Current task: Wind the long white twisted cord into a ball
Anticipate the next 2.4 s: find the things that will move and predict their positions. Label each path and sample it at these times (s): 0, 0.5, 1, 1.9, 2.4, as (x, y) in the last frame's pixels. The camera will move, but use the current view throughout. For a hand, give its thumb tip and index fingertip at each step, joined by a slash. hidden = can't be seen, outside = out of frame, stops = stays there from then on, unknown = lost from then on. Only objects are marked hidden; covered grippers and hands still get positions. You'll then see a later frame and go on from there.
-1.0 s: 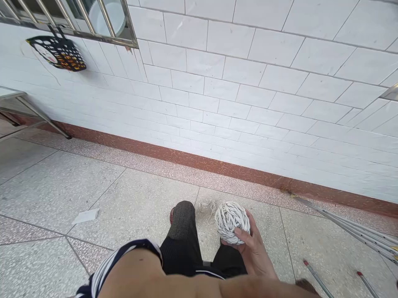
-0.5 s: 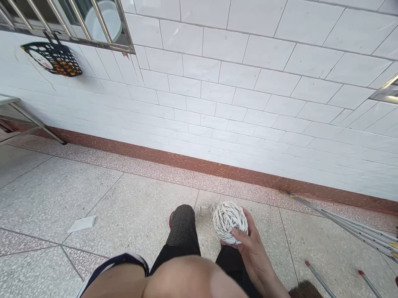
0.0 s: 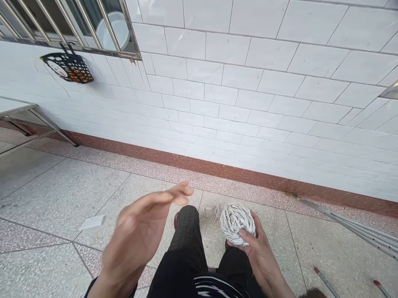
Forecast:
ball of white twisted cord: (237, 223) (236, 223) (236, 222) (231, 216) (247, 196)
left hand: (131, 219)/(165, 208) (191, 264)/(197, 262) (193, 259)/(196, 263) (227, 201)/(229, 205) (227, 196)/(229, 203)
right hand: (240, 228)/(247, 211) (238, 224)/(247, 208) (238, 223)/(246, 208) (234, 229)/(238, 198) (249, 209)/(256, 181)

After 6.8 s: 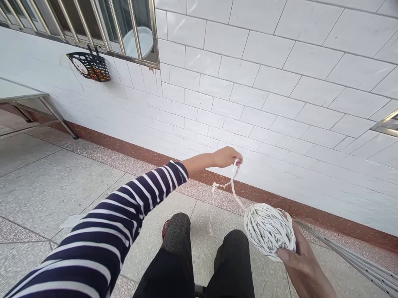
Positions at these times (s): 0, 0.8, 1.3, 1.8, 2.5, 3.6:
ball of white twisted cord: (269, 231) (262, 230) (245, 217) (249, 197) (230, 224) (278, 200)
right hand: (279, 244)/(276, 210) (268, 255)/(264, 207) (255, 229)/(251, 201) (251, 204)/(254, 186) (236, 239)/(230, 209) (276, 223)/(293, 186)

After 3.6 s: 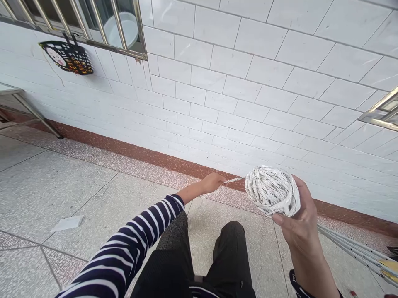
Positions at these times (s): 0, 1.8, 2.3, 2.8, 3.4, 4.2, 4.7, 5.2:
ball of white twisted cord: (272, 190) (350, 149) (350, 159) (353, 154) (256, 146) (313, 152) (335, 175) (307, 176)
left hand: (222, 181)/(225, 187) (195, 193)/(199, 191) (181, 193)/(182, 190) (178, 176)/(179, 177) (243, 177)/(245, 179) (204, 174)/(202, 180) (181, 155)/(182, 158) (208, 139)/(212, 142)

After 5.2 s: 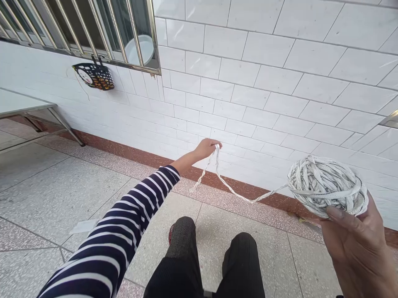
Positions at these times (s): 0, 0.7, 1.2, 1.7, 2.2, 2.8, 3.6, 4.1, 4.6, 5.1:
ball of white twisted cord: (327, 187) (249, 192) (246, 196) (249, 201) (240, 218) (228, 251) (250, 232) (289, 216) (288, 211) (245, 233)
left hand: (218, 147)/(222, 149) (247, 207)/(250, 191) (237, 221)/(238, 228) (217, 237)/(222, 245) (223, 235)/(228, 247) (225, 220)/(221, 223) (230, 221)/(230, 228) (218, 224)/(223, 225) (221, 227)/(222, 213) (236, 231)/(241, 232)
right hand: (322, 200)/(339, 172) (251, 201)/(255, 181) (247, 207)/(254, 186) (247, 212)/(257, 189) (240, 228)/(239, 206) (239, 271)/(230, 226) (261, 245)/(250, 213) (293, 237)/(286, 201) unknown

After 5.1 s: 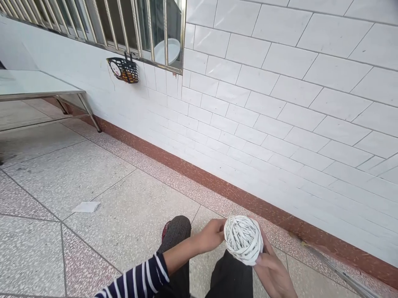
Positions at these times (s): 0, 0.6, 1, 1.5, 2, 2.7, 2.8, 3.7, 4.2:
ball of white twisted cord: (243, 239) (243, 240) (267, 219) (255, 209) (223, 263) (227, 264) (223, 265) (252, 242) (214, 275)
left hand: (233, 236)/(239, 237) (213, 236)/(218, 242) (217, 227)/(221, 234) (217, 254)/(219, 266) (219, 216)/(215, 223) (223, 239)/(227, 235) (223, 244)/(227, 239) (215, 262)/(219, 272) (218, 242)/(213, 248)
right hand: (255, 251)/(253, 222) (249, 238)/(250, 221) (269, 223)/(274, 202) (248, 217)/(258, 200) (230, 269)/(223, 240) (236, 263)/(229, 243) (234, 264)/(227, 244) (256, 244)/(259, 229) (224, 266)/(224, 245)

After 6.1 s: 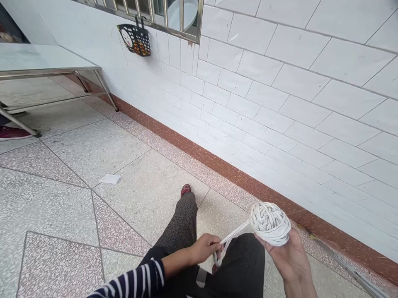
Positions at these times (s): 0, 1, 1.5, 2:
ball of white twisted cord: (270, 223) (232, 197) (233, 171) (213, 166)
left hand: (226, 246)/(222, 256) (220, 217)/(219, 233) (230, 214)/(227, 229) (238, 256)/(232, 271)
right hand: (285, 221)/(277, 212) (232, 197)/(229, 198) (233, 201)/(232, 202) (237, 206)/(233, 206)

